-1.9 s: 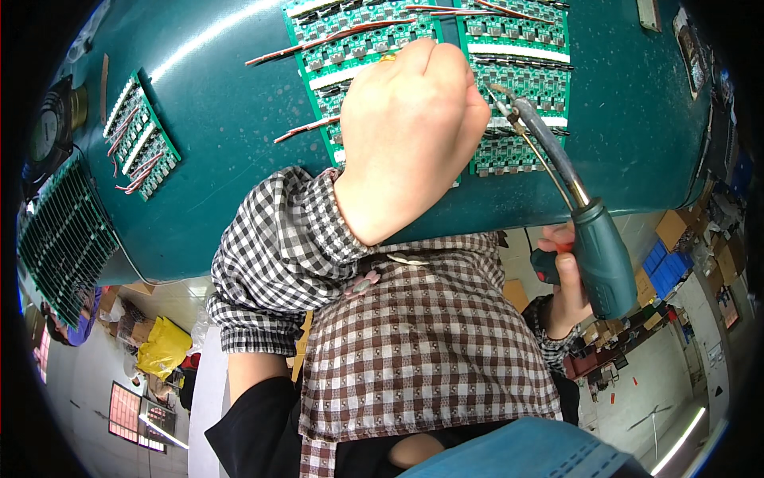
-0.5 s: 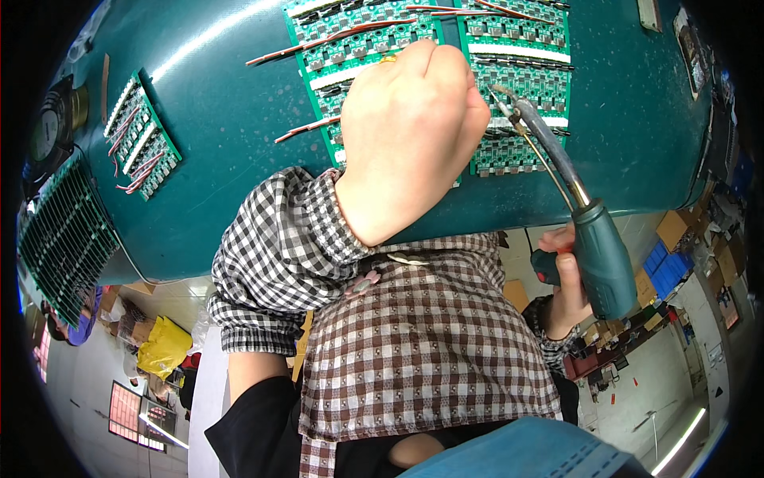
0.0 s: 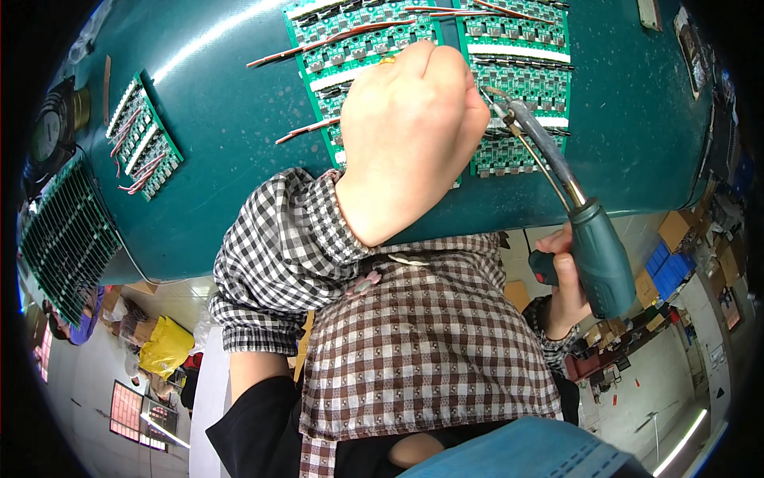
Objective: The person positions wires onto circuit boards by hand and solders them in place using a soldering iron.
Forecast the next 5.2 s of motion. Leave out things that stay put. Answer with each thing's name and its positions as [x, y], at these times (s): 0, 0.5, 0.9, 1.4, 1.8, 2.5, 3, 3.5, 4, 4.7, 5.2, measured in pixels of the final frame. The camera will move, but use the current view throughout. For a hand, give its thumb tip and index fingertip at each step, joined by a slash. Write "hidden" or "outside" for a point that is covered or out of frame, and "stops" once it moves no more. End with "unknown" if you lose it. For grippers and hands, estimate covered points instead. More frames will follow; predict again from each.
green soldering gun: [591, 227] [588, 225] [594, 230] [639, 200] [652, 185] [649, 192] [643, 213] [626, 220] [604, 221] [594, 216] [592, 216]
short red and white wire: hidden hidden hidden hidden hidden outside [414, 33] [474, 82] [471, 86] hidden hidden
right hand: [556, 257]/[568, 217] [551, 254]/[567, 214] [558, 255]/[568, 221] [620, 229]/[610, 192] [640, 210]/[622, 178] [638, 218]/[620, 184] [628, 241]/[620, 200] [607, 253]/[597, 219] [574, 250]/[579, 216] [560, 247]/[572, 211] [560, 246]/[573, 208]

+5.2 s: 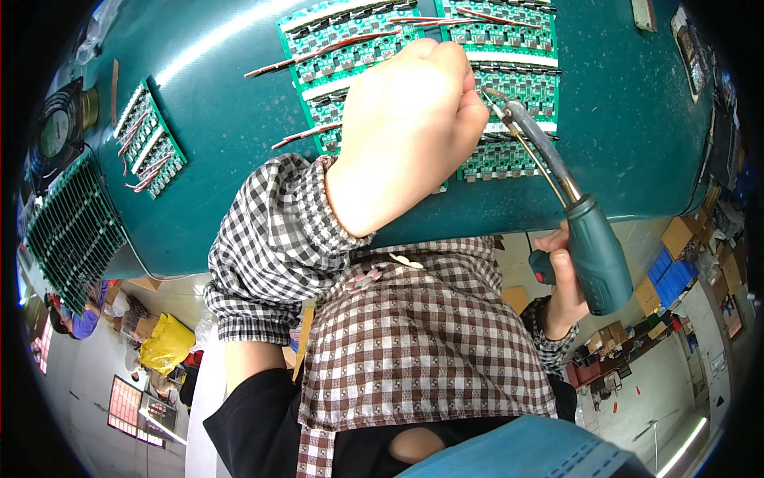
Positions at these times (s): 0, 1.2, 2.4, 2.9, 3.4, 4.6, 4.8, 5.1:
green soldering gun: [586, 222] [592, 227] [588, 227] [592, 230] [592, 229] [623, 216] [596, 218] [597, 221]
left hand: [457, 91]/[456, 88] [457, 92]/[456, 86] [462, 92]/[457, 86] [464, 91]/[458, 88] [460, 92]/[456, 88] [490, 136]/[486, 101] [500, 116]/[505, 96] [488, 103]/[508, 101]
right hand: [553, 252]/[567, 214] [556, 256]/[570, 221] [553, 257]/[569, 219] [555, 259]/[567, 222] [557, 258]/[568, 225] [610, 242]/[586, 199] [595, 253]/[564, 210] [595, 256]/[561, 215]

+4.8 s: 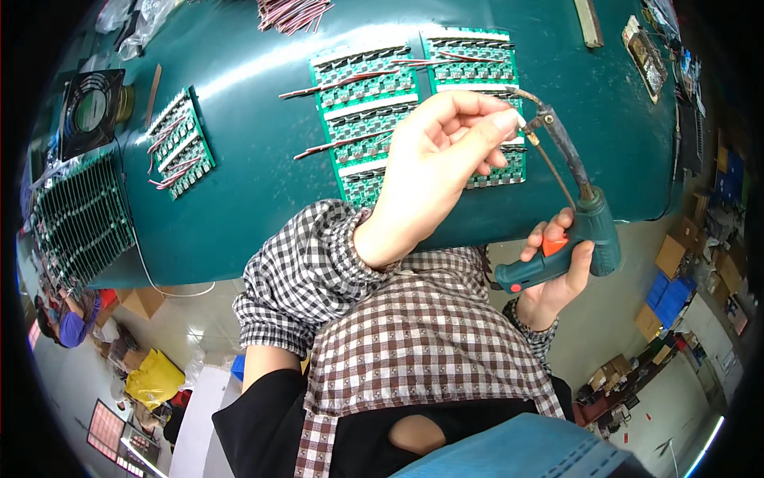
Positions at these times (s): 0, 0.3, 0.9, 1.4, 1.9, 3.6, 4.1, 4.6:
green soldering gun: [592, 215] [593, 215] [594, 221] [580, 223] [571, 229] [568, 234] [572, 233] [573, 228]
left hand: [507, 122]/[508, 112] [497, 114]/[510, 115] [441, 129]/[440, 111] [443, 133]/[442, 130] stops
right hand: [596, 245]/[564, 215] [597, 246]/[561, 219] [597, 247]/[569, 223] [572, 249]/[559, 228] [549, 261]/[550, 231] [542, 265]/[548, 232] [547, 264]/[548, 239] [552, 261]/[552, 231]

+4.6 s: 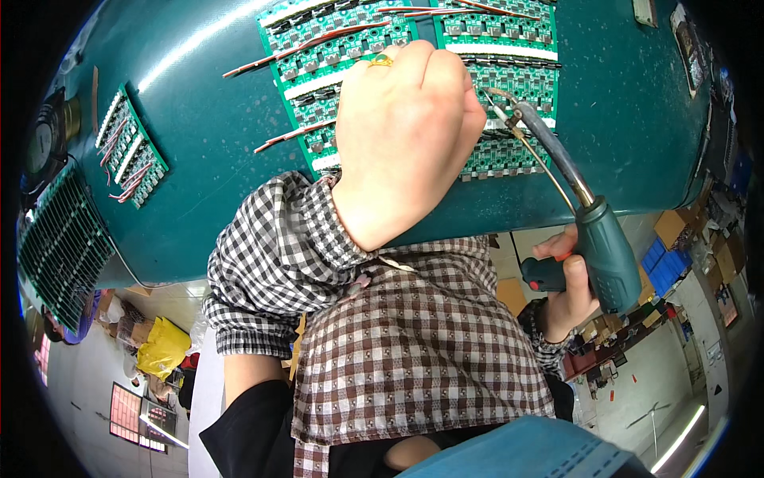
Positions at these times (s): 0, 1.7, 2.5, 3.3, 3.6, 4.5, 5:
green soldering gun: [599, 225] [600, 227] [628, 200] [632, 191] [628, 190] [632, 184] [634, 182]
green circuit board panel: [505, 75] [505, 75] [505, 75] [505, 75] [505, 75] [505, 75] [487, 72]
short red and white wire: hidden hidden [452, 95] [446, 98] [452, 97] [441, 95] [435, 94]
left hand: [454, 91]/[454, 88] [455, 92]/[452, 90] [431, 133]/[471, 102] [426, 139]/[479, 103] [431, 138]/[475, 101] [425, 95]/[465, 69] [448, 11]/outside
right hand: [571, 261]/[573, 219] [570, 262]/[572, 224] [624, 227]/[594, 194] [630, 220]/[599, 185] [628, 223]/[596, 186] [636, 210]/[603, 178] [639, 202]/[610, 168]

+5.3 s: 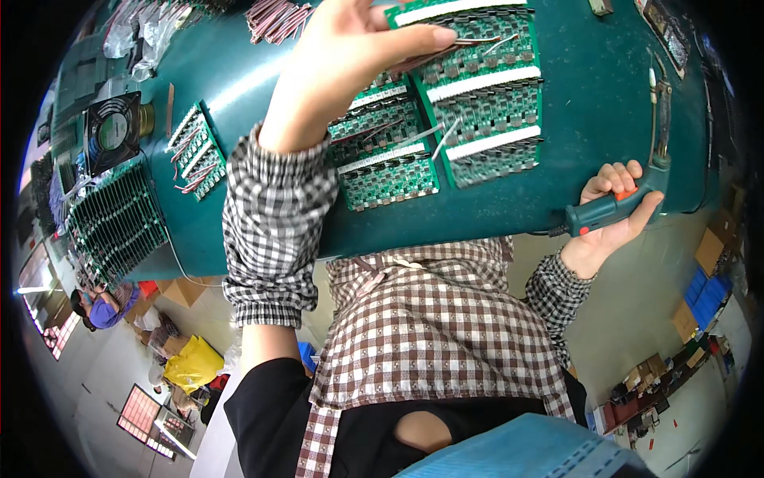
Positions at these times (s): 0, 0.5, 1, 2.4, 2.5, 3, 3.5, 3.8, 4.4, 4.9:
green soldering gun: [653, 183] [653, 179] [655, 180] [638, 172] [637, 172] [626, 171] [626, 172] [619, 171] [615, 172] [630, 181]
green circuit board panel: [480, 92] [499, 68] [502, 77] [483, 91] stops
short red and white wire: [419, 136] [447, 176] [454, 183] [433, 115] [433, 115] [433, 115] [433, 115] [433, 115] [433, 115] hidden
short red and white wire: [445, 137] [474, 173] [480, 179] [453, 115] [453, 115] [453, 115] [453, 115] hidden hidden hidden
short red and white wire: hidden hidden hidden [314, 4] [313, 4] [312, 6] [427, 66] [441, 100] [393, 92] [453, 104]
left hand: [450, 30]/outside [331, 56]/[308, 7] [334, 63]/[310, 11] [314, 15]/[303, 11] [314, 14]/[302, 11] [307, 1]/[299, 2] [418, 69]/[422, 61] [449, 102]/[444, 90] [399, 88]/[394, 80] [452, 104]/[453, 96]
right hand: [662, 202]/[634, 171] [660, 192]/[635, 165] [662, 194]/[635, 166] [640, 192]/[611, 167] [640, 191]/[611, 167] [626, 193]/[600, 165] [629, 194]/[601, 167] [620, 196]/[593, 164] [617, 201]/[588, 166] [630, 210]/[603, 172]

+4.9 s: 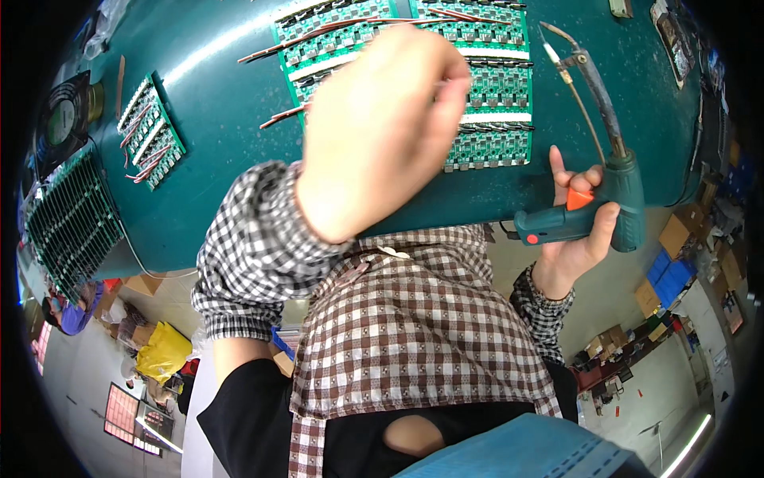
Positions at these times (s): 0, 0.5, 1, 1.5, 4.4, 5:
green soldering gun: [622, 183] [614, 206] [597, 207] [594, 206] [595, 201] [590, 206]
right hand: [619, 212]/[594, 169] [605, 236]/[591, 200] [580, 237]/[575, 200] [574, 237]/[572, 202] [574, 235]/[572, 201] [568, 239]/[571, 202]

